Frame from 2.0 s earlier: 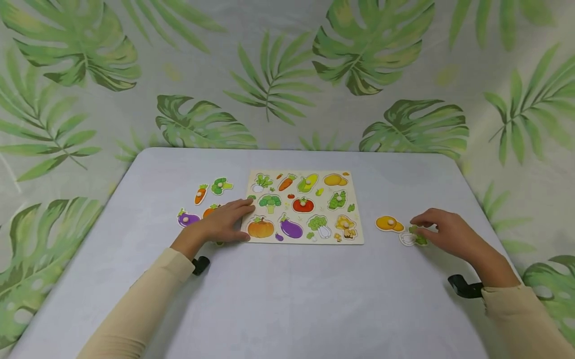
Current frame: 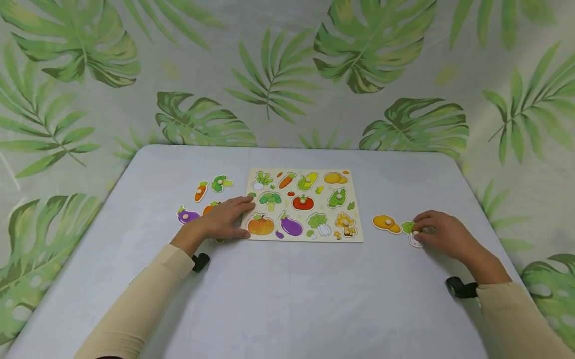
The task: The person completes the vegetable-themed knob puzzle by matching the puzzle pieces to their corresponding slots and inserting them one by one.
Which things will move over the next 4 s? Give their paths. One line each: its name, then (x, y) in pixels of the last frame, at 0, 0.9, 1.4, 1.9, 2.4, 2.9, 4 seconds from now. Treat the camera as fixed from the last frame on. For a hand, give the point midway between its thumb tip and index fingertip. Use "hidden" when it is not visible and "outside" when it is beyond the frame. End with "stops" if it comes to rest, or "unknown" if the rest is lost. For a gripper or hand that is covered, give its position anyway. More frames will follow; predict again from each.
green and white cabbage puzzle piece: (414, 233) (409, 214) (383, 203) (346, 209) (322, 219) (320, 224) (319, 225)
right hand: (416, 236) (412, 216) (386, 206) (350, 211) (326, 221) (323, 226) (322, 227)

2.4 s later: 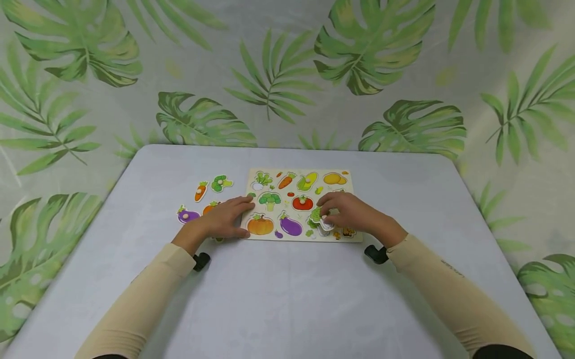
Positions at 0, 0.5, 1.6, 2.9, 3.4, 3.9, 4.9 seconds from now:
right hand: (325, 221) (322, 226) (322, 227) (359, 196) (386, 215) (387, 220) (387, 223)

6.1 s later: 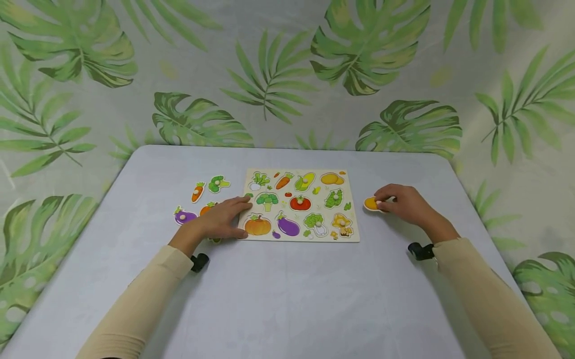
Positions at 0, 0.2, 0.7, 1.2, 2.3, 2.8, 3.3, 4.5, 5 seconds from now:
yellow-orange potato puzzle piece: (376, 205) (371, 202) (358, 194) (343, 185) (332, 179) stops
right hand: (378, 201) (374, 198) (361, 191) (347, 184) (335, 177) (334, 177) (333, 177) (334, 177) (344, 182)

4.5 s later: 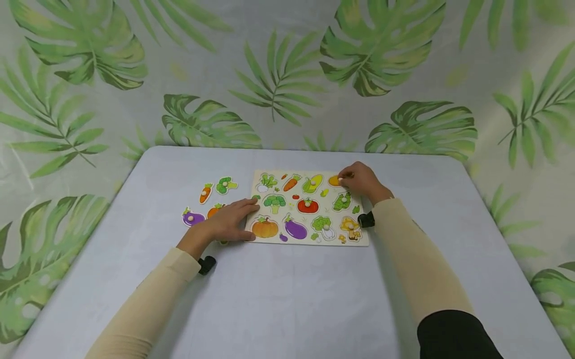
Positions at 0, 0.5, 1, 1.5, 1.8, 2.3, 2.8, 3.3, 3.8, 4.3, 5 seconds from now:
green broccoli puzzle piece: (226, 185) (226, 185) (226, 185) (226, 185) (226, 185) (226, 185) (225, 183) (228, 184) (228, 186) (228, 187) (252, 195)
right hand: (342, 179) (353, 184) (362, 213) (359, 219) stops

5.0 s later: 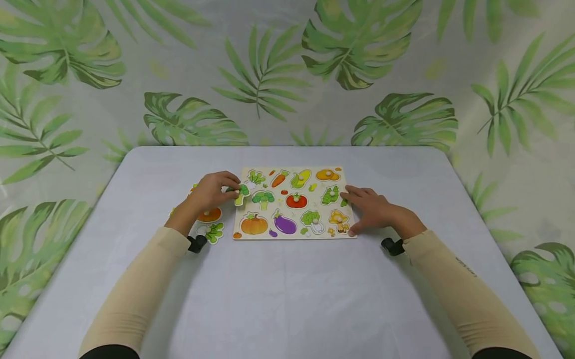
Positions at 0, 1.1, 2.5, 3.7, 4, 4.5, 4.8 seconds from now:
green broccoli puzzle piece: (240, 192) (262, 199) stops
left hand: (244, 192) (266, 199) (269, 199) (229, 199) (214, 207) (213, 213) (214, 213)

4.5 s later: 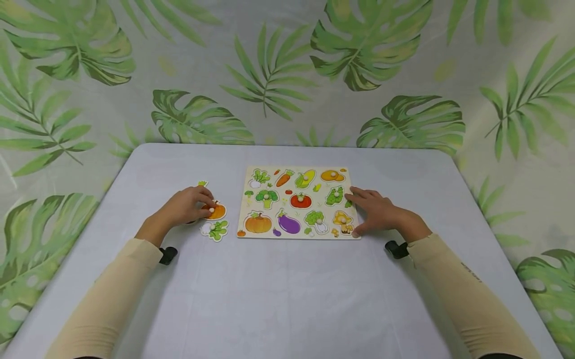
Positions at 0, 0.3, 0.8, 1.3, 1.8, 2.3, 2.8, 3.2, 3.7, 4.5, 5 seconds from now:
orange pumpkin puzzle piece: (213, 210) (213, 210) (213, 211) (215, 206) (220, 201) (234, 206) (250, 219) (256, 223) stops
left hand: (218, 211) (219, 211) (219, 210) (221, 206) (226, 201) (239, 206) (255, 218) (260, 222) stops

